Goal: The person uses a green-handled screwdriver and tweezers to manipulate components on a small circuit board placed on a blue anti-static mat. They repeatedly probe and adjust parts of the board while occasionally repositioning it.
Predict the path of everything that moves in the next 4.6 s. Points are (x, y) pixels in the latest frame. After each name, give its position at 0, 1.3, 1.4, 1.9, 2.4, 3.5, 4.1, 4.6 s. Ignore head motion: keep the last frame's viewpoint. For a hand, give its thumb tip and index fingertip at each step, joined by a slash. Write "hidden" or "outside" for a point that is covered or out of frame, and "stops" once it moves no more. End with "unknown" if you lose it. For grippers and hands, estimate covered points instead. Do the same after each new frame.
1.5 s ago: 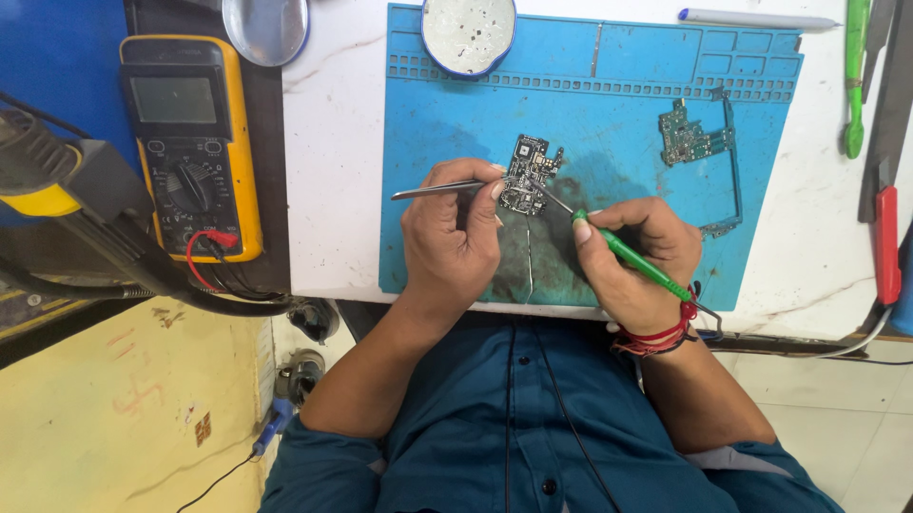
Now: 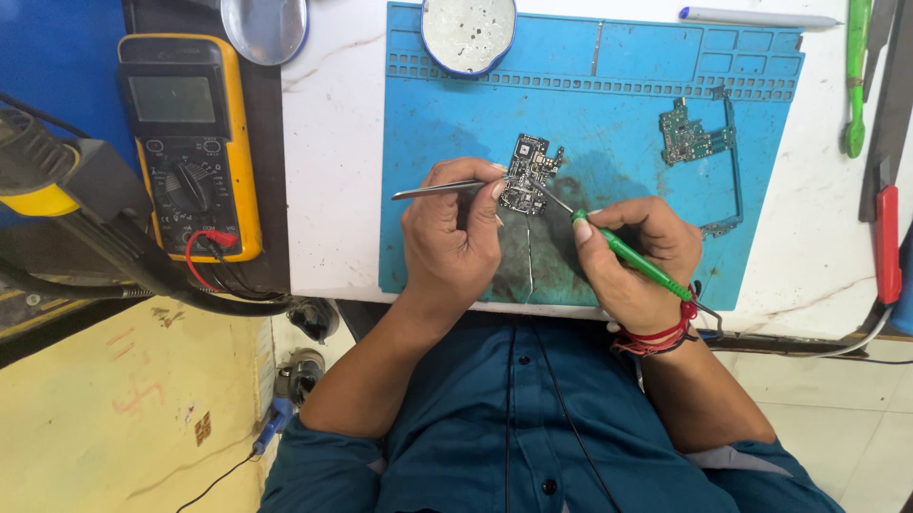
green-handled corded screwdriver-like tool: (616, 247) (590, 218) (594, 213) (614, 256) (600, 258) stops
right hand: (584, 222)/(598, 221) (553, 226)/(569, 191) (552, 214)/(575, 175) (590, 225)/(599, 219) (573, 232)/(588, 235) stops

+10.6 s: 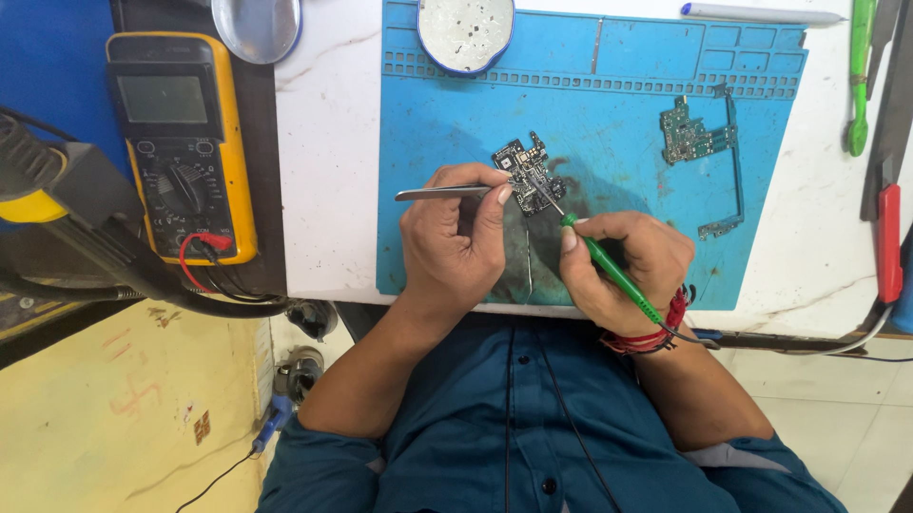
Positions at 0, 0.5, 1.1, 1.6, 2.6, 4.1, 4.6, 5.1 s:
green-handled corded screwdriver-like tool: (598, 255) (599, 255) (600, 255) (617, 239) (620, 244) (610, 244) stops
right hand: (573, 231)/(584, 229) (574, 230)/(588, 229) (574, 230)/(587, 229) (581, 217)/(589, 197) (596, 222)/(598, 212) (586, 224)/(590, 218) stops

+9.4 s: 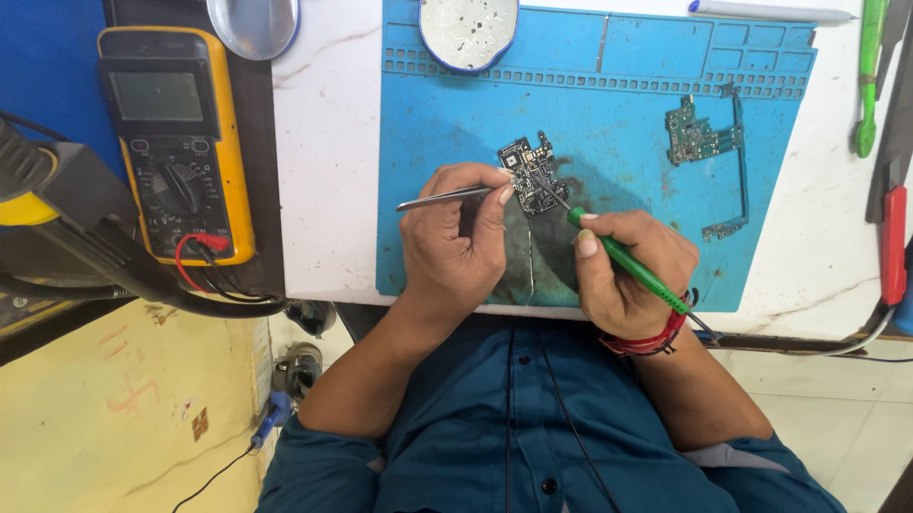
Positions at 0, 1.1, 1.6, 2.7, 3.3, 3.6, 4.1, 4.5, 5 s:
small black circuit board: (532, 175) (532, 175) (532, 175) (532, 175) (532, 175) (525, 184) (542, 141) stops
metal tweezers: (454, 195) (454, 194) (453, 194) (452, 184) (451, 188) (425, 173) (467, 13) (483, 23) (495, 39)
green-handled corded screwdriver-like tool: (613, 249) (611, 249) (611, 248) (608, 268) (630, 202) (555, 170) (625, 116) (669, 143) (658, 167)
left hand: (504, 186)/(501, 175) (503, 185)/(500, 175) (503, 185)/(500, 175) (496, 185)/(487, 175) (498, 189)/(489, 178) (479, 179)/(474, 164) (517, 48)/(514, 33) (531, 65)/(532, 55) (537, 77)/(536, 79)
right hand: (587, 228)/(591, 221) (585, 228)/(589, 221) (585, 228)/(588, 220) (603, 271)/(595, 252) (592, 230)/(597, 181) (542, 232)/(526, 158) (591, 154)/(625, 81) (653, 135)/(662, 123) (624, 150)/(637, 149)

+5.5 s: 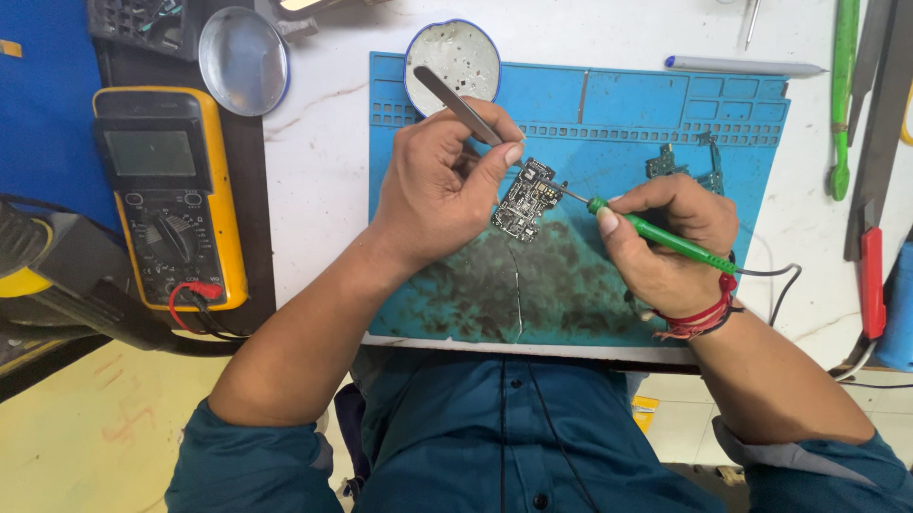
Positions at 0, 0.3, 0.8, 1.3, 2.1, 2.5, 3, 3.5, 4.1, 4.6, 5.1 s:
metal tweezers: (466, 114) (469, 116) (471, 114) (356, 67) (384, 80) (367, 74) (453, 117) stops
green-handled corded screwdriver-like tool: (642, 228) (639, 229) (642, 214) (584, 207) (590, 206) (596, 207) (630, 230) (623, 244) stops
left hand: (512, 147)/(512, 147) (512, 151)/(512, 151) (512, 153)/(511, 152) (418, 68)/(409, 51) (438, 72)/(431, 57) (427, 65)/(419, 57) (506, 156)/(504, 156) (503, 155)/(502, 157) stops
right hand: (606, 210)/(619, 208) (604, 211)/(615, 209) (614, 203)/(619, 187) (551, 240)/(552, 187) (548, 246)/(555, 188) (562, 237)/(565, 182) (605, 217)/(612, 202) (586, 228)/(598, 223) stops

